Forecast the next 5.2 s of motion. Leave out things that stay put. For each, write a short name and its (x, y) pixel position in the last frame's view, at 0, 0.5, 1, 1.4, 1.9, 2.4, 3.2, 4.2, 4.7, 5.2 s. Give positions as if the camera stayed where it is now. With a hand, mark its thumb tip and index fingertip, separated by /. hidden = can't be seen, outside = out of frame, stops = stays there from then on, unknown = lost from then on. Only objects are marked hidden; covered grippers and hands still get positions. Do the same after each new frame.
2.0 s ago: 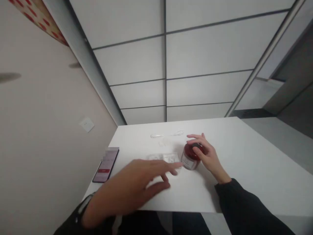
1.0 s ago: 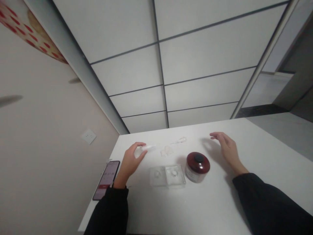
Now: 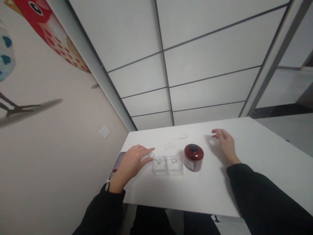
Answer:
small clear plastic spoon: (151, 155) (160, 158) hidden hidden hidden hidden hidden hidden (152, 161) (158, 160)
small clear plastic spoon: (182, 137) (182, 137) (182, 137) (181, 136) (187, 133) (183, 145) (169, 152) hidden hidden hidden
left hand: (153, 159)/(154, 150) (160, 162)/(159, 156) (147, 141)/(147, 138) (154, 142)/(158, 141) (156, 142)/(159, 141) (156, 143)/(161, 142) (157, 142)/(160, 142) (145, 160)/(149, 160) (154, 166)/(154, 157) (165, 165)/(162, 156)
right hand: (217, 130)/(212, 132) (215, 130)/(211, 132) (193, 139)/(192, 134) (187, 139)/(186, 136) (193, 136)/(195, 133) (196, 149)/(191, 140) (178, 155)/(173, 157) (227, 161)/(234, 176) (225, 162)/(230, 173) (224, 163)/(227, 172)

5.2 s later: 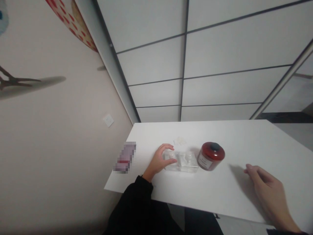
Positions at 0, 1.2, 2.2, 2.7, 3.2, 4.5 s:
left hand: (178, 160)/(174, 151) (175, 158)/(174, 153) (170, 157)/(171, 147) (172, 159)/(171, 143) (173, 159)/(173, 144) (173, 160)/(175, 147)

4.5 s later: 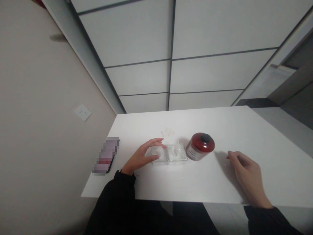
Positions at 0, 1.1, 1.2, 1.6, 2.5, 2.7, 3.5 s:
small clear plastic spoon: (158, 150) (157, 149) (158, 149) (158, 150) (159, 151) (158, 150) (169, 148)
left hand: (160, 157)/(163, 141) (158, 154)/(158, 135) (159, 155)/(159, 135) (161, 157)/(161, 137) (161, 158)/(161, 137) (161, 157)/(161, 136) (174, 153)/(169, 134)

